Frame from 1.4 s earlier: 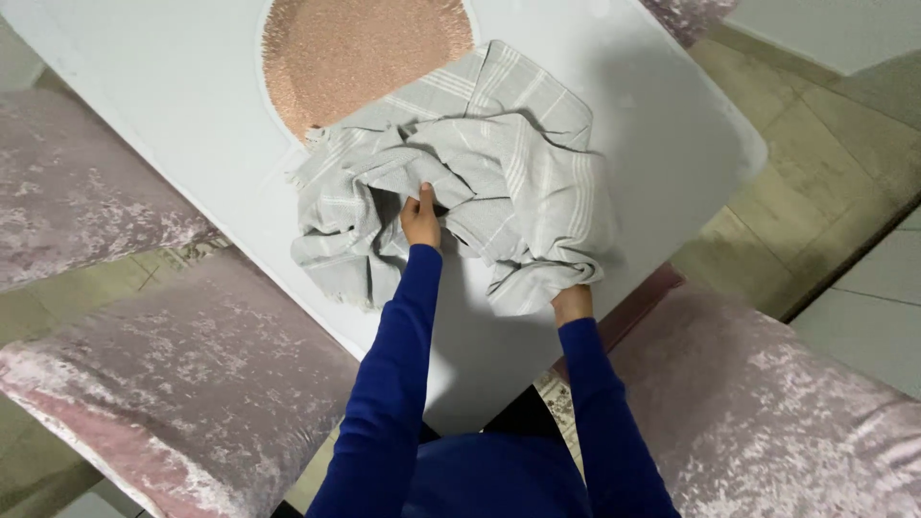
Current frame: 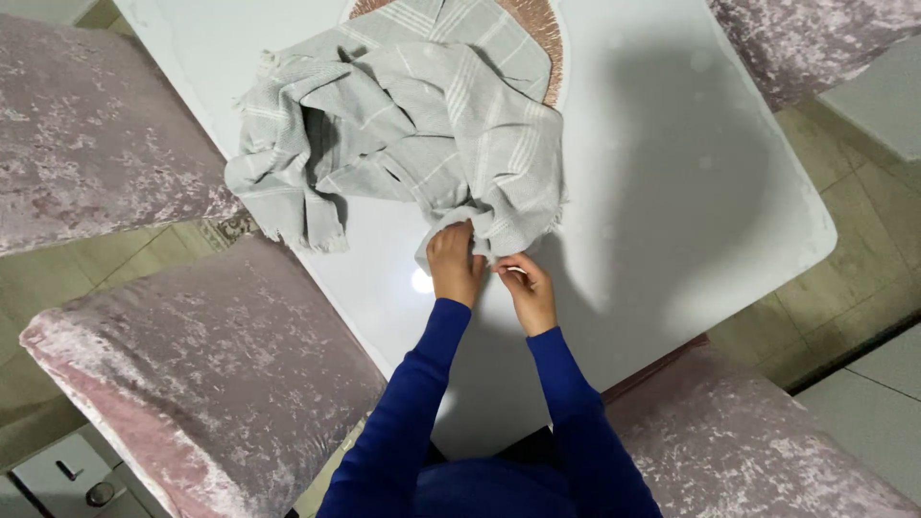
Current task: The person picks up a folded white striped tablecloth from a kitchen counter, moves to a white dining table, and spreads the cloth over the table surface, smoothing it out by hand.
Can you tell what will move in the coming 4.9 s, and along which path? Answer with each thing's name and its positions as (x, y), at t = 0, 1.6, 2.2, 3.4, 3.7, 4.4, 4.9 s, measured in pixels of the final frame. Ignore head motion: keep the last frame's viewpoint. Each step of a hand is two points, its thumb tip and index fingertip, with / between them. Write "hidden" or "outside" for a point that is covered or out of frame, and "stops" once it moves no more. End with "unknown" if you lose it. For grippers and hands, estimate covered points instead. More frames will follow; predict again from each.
light gray tablecloth with white stripes: (410, 132) (459, 203) (465, 212) (441, 303) (424, 308) (430, 284) (425, 260)
left hand: (480, 254)/(470, 224) (552, 375)/(558, 369) (439, 286)/(433, 269) (355, 424)/(367, 439) (343, 433)/(349, 443) (367, 412)/(369, 404) (417, 371)/(419, 365)
right hand: (498, 269)/(498, 263) (699, 293)/(703, 266) (544, 353)/(543, 342) (545, 482)/(540, 486) (486, 491)/(480, 487) (462, 455)/(451, 450) (524, 419)/(511, 410)

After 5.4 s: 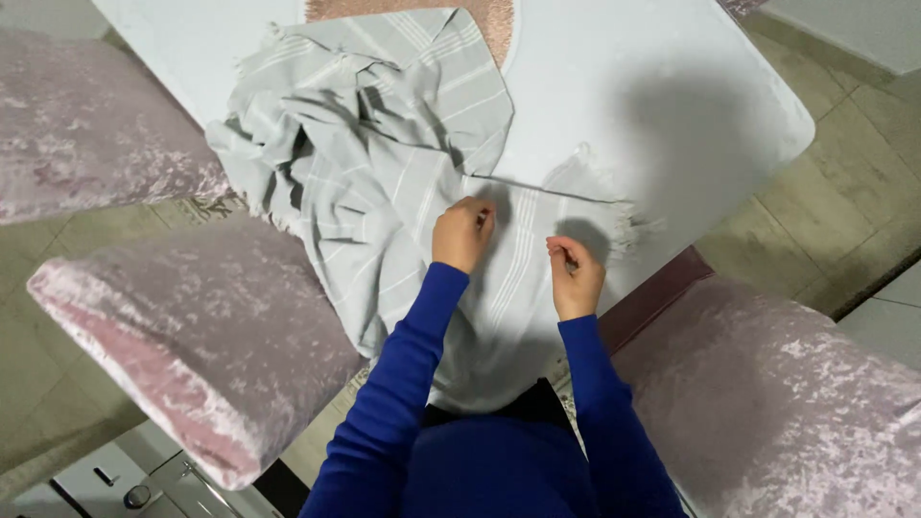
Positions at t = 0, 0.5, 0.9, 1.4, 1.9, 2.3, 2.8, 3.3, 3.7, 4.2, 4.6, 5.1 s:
light gray tablecloth with white stripes: (403, 201) (406, 187) (406, 187) (418, 171) (460, 139) (470, 137) (491, 140) (513, 121) (563, 104) (568, 108) (547, 121) (578, 97)
left hand: (490, 216)/(491, 211) (484, 165)/(481, 153) (485, 175)/(468, 158) (503, 144)/(491, 147) (513, 60)/(516, 72) (547, 77)/(530, 89) (591, 208)/(604, 204) (608, 166)/(599, 156) (676, 33)/(687, 10) (686, 83)/(750, 22) (665, 155)/(670, 151) (702, 56)/(709, 15)
right hand: (559, 253)/(549, 242) (567, 192)/(555, 180) (559, 202)/(562, 188) (629, 201)/(638, 200) (780, 164)/(781, 169) (773, 167)/(777, 173) (829, 169)/(825, 186) (908, 196)/(905, 212) outside (832, 146)/(841, 131) (735, 176)/(763, 161) (791, 139)/(861, 129)

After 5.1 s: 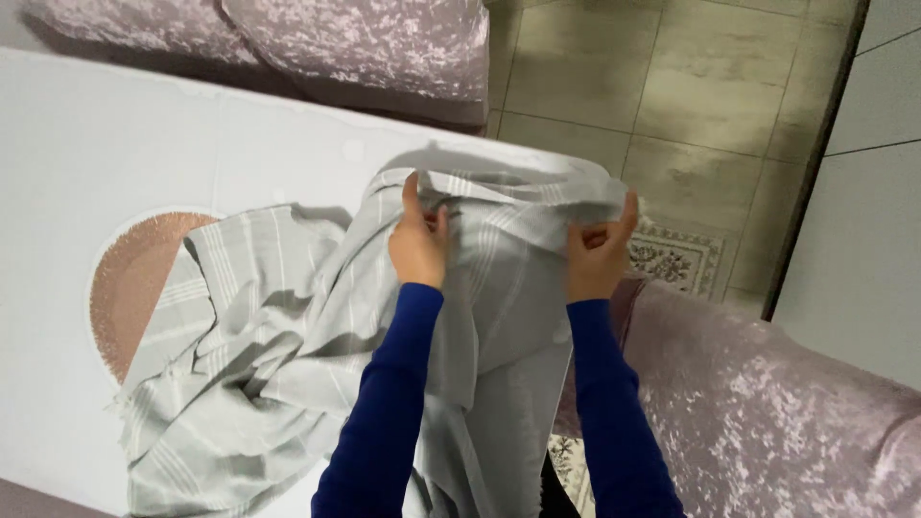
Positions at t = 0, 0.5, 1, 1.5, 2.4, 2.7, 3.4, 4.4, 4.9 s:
light gray tablecloth with white stripes: (353, 338) (356, 300) (370, 288) (383, 292) (382, 344) (389, 354) (387, 405) (365, 476) outside
left hand: (441, 212)/(415, 183) (454, 129)/(455, 116) (495, 191)/(495, 182) (526, 240)/(533, 220) (548, 399)/(524, 396) (556, 416)/(545, 415) (491, 493)/(493, 488) outside outside
right hand: (577, 227)/(628, 193) (620, 148)/(623, 134) (597, 200)/(618, 193) (625, 219)/(642, 214) (558, 366)/(564, 364) (547, 391)/(552, 386) (563, 482)/(577, 464) outside outside

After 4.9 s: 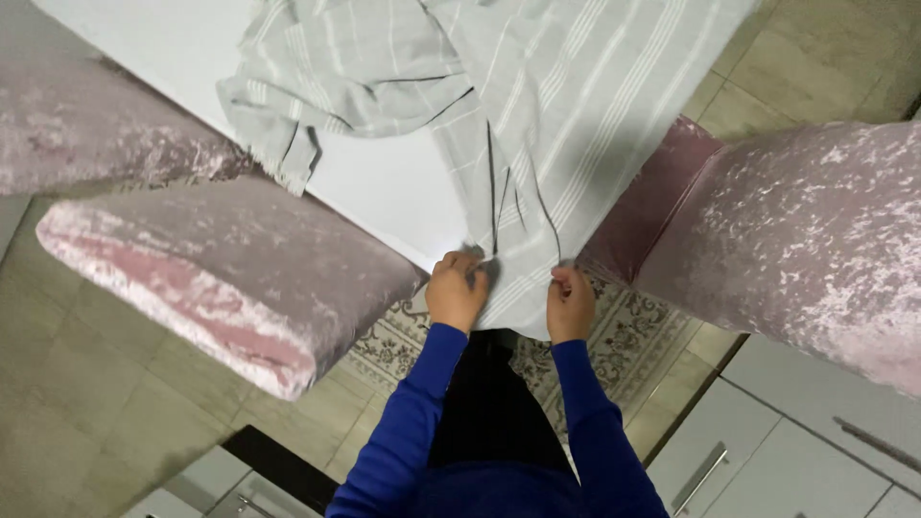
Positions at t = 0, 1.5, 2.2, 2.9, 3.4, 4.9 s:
light gray tablecloth with white stripes: (497, 94) (301, 95) outside outside outside outside
left hand: (481, 275)/(476, 268) (138, 211)/(146, 204) (146, 64)/(163, 65) (223, 80)/(236, 85) (197, 47)/(202, 56) outside
right hand: (557, 286)/(552, 278) (241, 212)/(236, 211) (209, 101)/(214, 100) (221, 86)/(227, 83) (141, 74)/(190, 83) (46, 10)/(44, 0)

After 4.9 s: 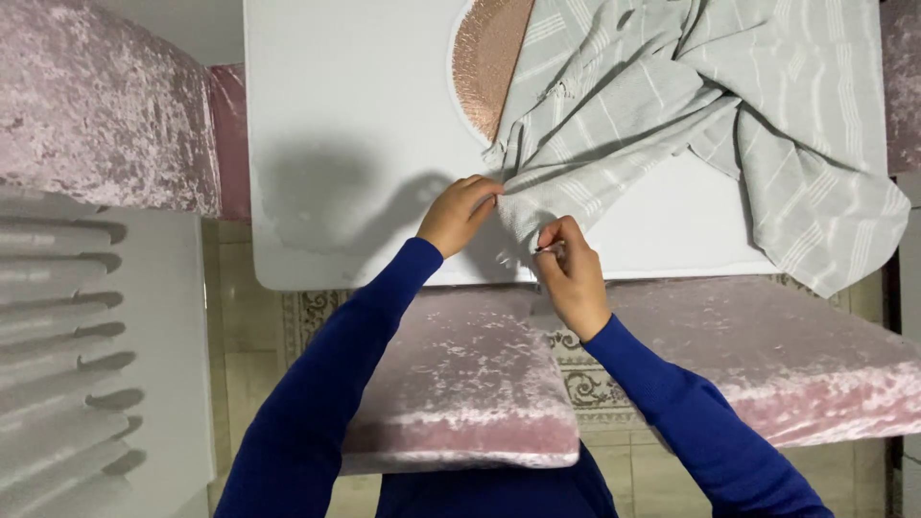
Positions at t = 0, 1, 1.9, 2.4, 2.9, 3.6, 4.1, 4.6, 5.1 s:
light gray tablecloth with white stripes: (712, 101) (622, 157) (604, 148) (556, 150) (539, 152) (546, 160) stops
left hand: (491, 200)/(504, 193) (413, 203)/(425, 200) (408, 178)/(416, 173) (341, 152)/(350, 150) (299, 145)/(309, 152) (367, 124)/(379, 127) (500, 100)/(506, 99) (534, 120)/(536, 109) (508, 117)/(515, 113)
right hand: (545, 254)/(544, 247) (415, 271)/(417, 247) (357, 235)/(367, 228) (320, 190)/(319, 194) (265, 182)/(260, 192) (393, 168)/(391, 165) (519, 142)/(517, 139) (552, 123)/(551, 134) (608, 129)/(603, 132)

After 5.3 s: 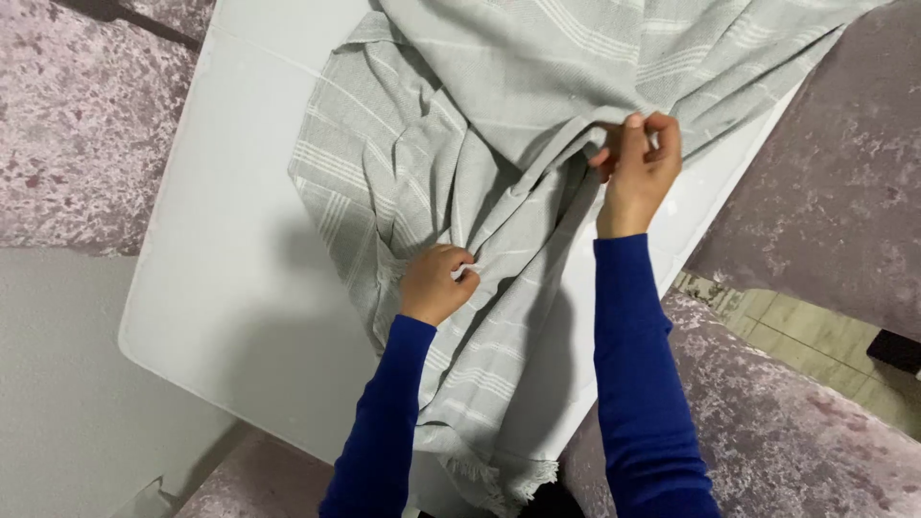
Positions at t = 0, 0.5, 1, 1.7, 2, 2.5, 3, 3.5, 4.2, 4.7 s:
light gray tablecloth with white stripes: (518, 165) (519, 168) (515, 167) (524, 163) (521, 164) (534, 153) (538, 170) (508, 221) (430, 243) (417, 240)
left hand: (470, 271)/(472, 263) (505, 241)/(487, 222) (513, 258)/(513, 247) (514, 277)/(519, 265) (489, 261)/(485, 253) (393, 259)/(377, 255) (315, 327)/(319, 325) (209, 400)/(209, 401) (100, 433)/(81, 430) (116, 397)/(94, 401)
right hand: (633, 120)/(630, 123) (563, 192)/(571, 195) (511, 197)/(521, 199) (605, 165)/(608, 169) (586, 177)/(604, 184) (463, 244)/(473, 247) (361, 290)/(343, 271) (273, 329)/(244, 320) (144, 365)/(124, 363) (162, 328)/(133, 310)

